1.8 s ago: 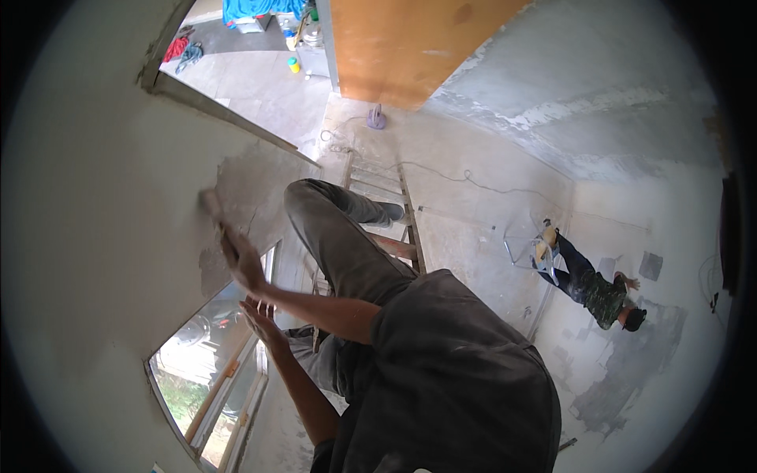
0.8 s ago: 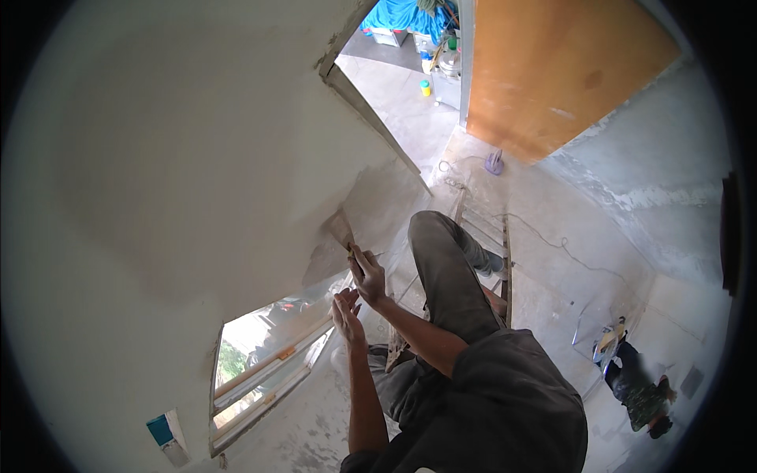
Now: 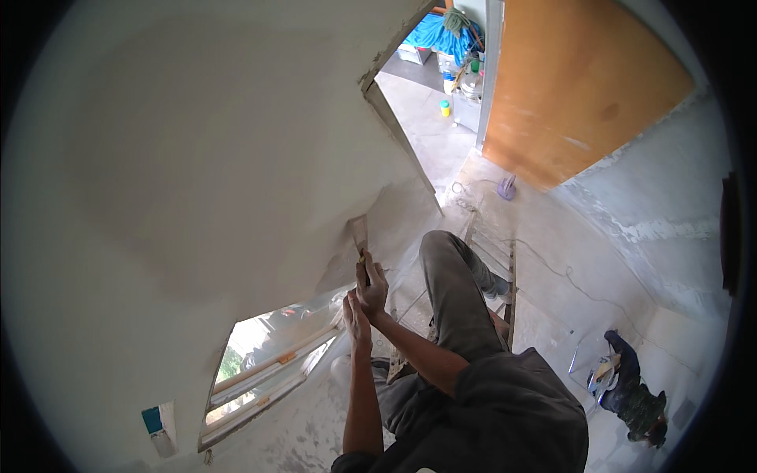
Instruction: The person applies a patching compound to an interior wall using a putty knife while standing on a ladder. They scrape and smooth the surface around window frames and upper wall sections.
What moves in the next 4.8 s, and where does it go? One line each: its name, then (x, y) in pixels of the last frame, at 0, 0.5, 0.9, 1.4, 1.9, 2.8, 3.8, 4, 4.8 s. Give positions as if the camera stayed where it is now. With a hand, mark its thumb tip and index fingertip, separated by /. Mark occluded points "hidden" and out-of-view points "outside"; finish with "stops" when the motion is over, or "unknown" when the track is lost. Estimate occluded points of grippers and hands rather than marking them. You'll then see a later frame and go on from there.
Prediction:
metal putty knife: (361, 241) (361, 241) (371, 241) (373, 240) (375, 239) (381, 235) (381, 237) (379, 216) (391, 227)
left hand: (350, 295)/(356, 289) (365, 264)/(381, 265) (383, 251)/(389, 264) (380, 251)/(382, 260) (385, 251)/(390, 262) (391, 242)/(397, 257) (392, 243)/(399, 258) (389, 224)/(399, 239) (400, 233)/(415, 234)
right hand: (359, 268)/(365, 252) (375, 258)/(375, 244) outside outside outside outside outside outside (417, 234)/(416, 236)

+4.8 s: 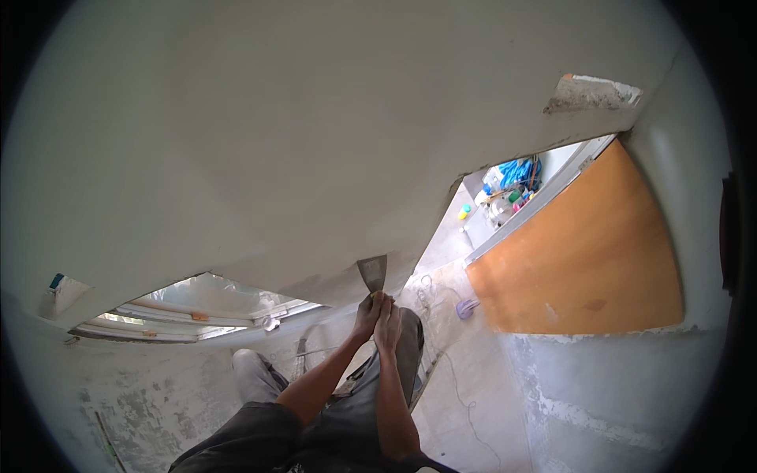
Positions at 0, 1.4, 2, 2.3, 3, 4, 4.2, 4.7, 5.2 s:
metal putty knife: (374, 281) (365, 279) (358, 277) (359, 273) (360, 276) (334, 279) (333, 274) (334, 281) (331, 273)
left hand: (380, 293)/(389, 301) (371, 287)/(372, 296) (369, 287)/(368, 297) (370, 287)/(366, 292) (370, 283)/(365, 297) (352, 283)/(351, 299) (351, 283)/(352, 299) (357, 290)/(354, 303) (354, 286)/(348, 298)
right hand: (391, 302)/(386, 302) (376, 287)/(361, 301) (368, 288)/(355, 298) (360, 282)/(351, 290) (365, 286)/(355, 293) (344, 288)/(341, 289) (344, 287)/(341, 289) (345, 292)/(342, 295) (342, 287)/(337, 291)

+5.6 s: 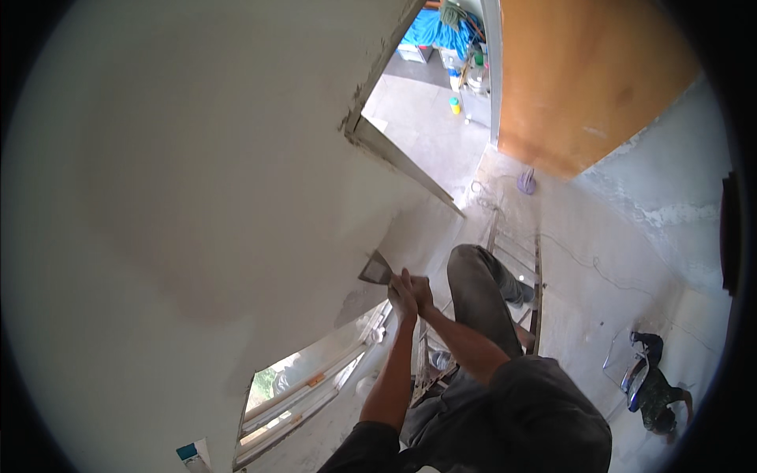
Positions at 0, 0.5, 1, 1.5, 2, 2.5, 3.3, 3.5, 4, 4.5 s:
metal putty knife: (382, 273) (384, 288) (377, 321) (386, 324) (392, 316) (395, 319) (390, 323) (389, 327) (391, 325) (384, 331)
left hand: (393, 274)/(405, 281) (397, 295)/(410, 298) (391, 324)/(406, 322) (397, 327)/(412, 322) (401, 320)/(415, 318) (403, 324)/(419, 315) (399, 327)/(415, 315) (397, 328)/(413, 315) (402, 327)/(417, 313) (396, 334)/(411, 324)
right hand: (397, 275)/(402, 290) (406, 291)/(405, 302) (399, 318)/(404, 328) (402, 319)/(414, 328) (408, 313)/(415, 324) (409, 319)/(423, 327) (405, 322)/(425, 330) (403, 326)/(425, 332) (407, 325)/(425, 331) (402, 332)/(415, 332)

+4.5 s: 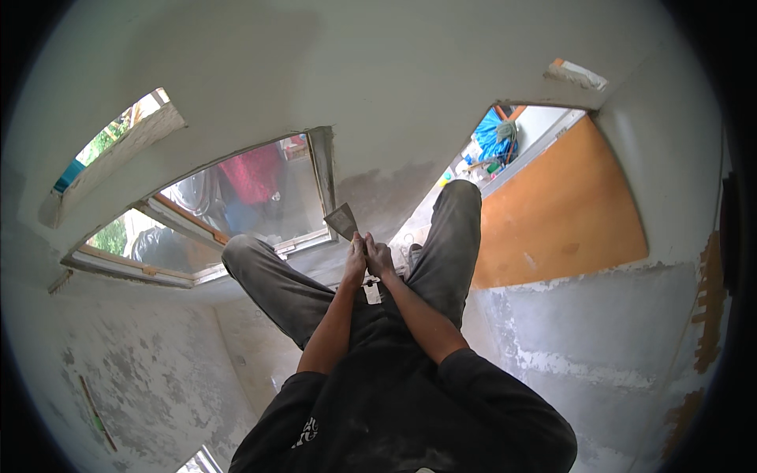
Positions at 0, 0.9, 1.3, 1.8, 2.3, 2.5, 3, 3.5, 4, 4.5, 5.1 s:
metal putty knife: (347, 227) (352, 210) (346, 210) (345, 209) (338, 213) (337, 211) (339, 208) (345, 211) (339, 211) (333, 205) (333, 204)
left hand: (355, 235)/(369, 238) (357, 215)/(361, 230) (348, 214)/(356, 234) (346, 208)/(356, 230) (339, 210)/(350, 232) (338, 210)/(348, 233) (342, 208)/(353, 231) (353, 222)/(350, 227) (315, 219)/(313, 217) (322, 212)/(317, 212) (322, 219)/(321, 220)
right hand: (367, 234)/(363, 249) (364, 219)/(352, 232) (361, 218)/(353, 225) (355, 218)/(349, 227) (347, 222)/(342, 228) (345, 221)/(342, 228) (348, 220)/(344, 226) (361, 213)/(353, 223) (356, 211)/(347, 227) (351, 205)/(340, 220) (352, 204)/(340, 218)

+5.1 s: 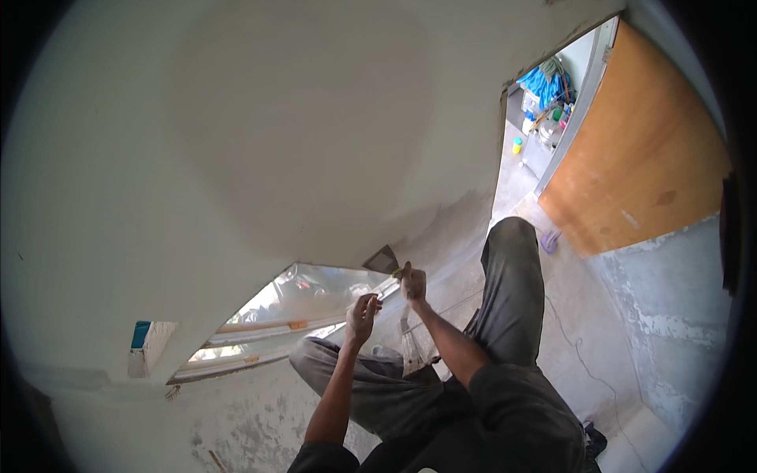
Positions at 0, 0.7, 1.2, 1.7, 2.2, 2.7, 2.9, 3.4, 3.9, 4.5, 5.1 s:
left hand: (373, 299)/(376, 296) (380, 298)/(383, 293) (376, 303)/(379, 299) (377, 310)/(379, 307) (384, 306)/(382, 299) (382, 311)/(382, 304) (386, 311)/(385, 304) (386, 310)/(386, 305) (383, 311)/(383, 307) (385, 312)/(385, 308) (389, 312)/(388, 306)

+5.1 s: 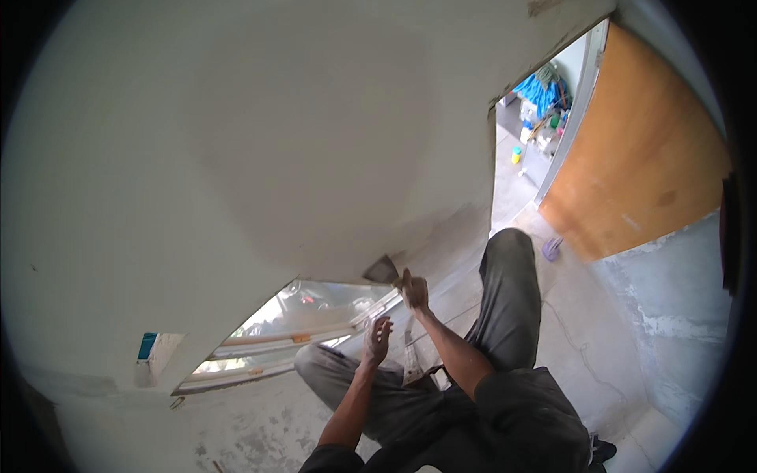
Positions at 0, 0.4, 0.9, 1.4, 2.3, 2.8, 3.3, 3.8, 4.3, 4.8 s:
right hand: (404, 270)/(402, 291) (412, 276)/(410, 296) (408, 277)/(406, 296) (403, 271)/(392, 290) (412, 277)/(406, 297) (408, 276)/(401, 298) (397, 273)/(386, 292) (415, 274)/(411, 295) (402, 263)/(394, 283) (405, 268)/(403, 289)

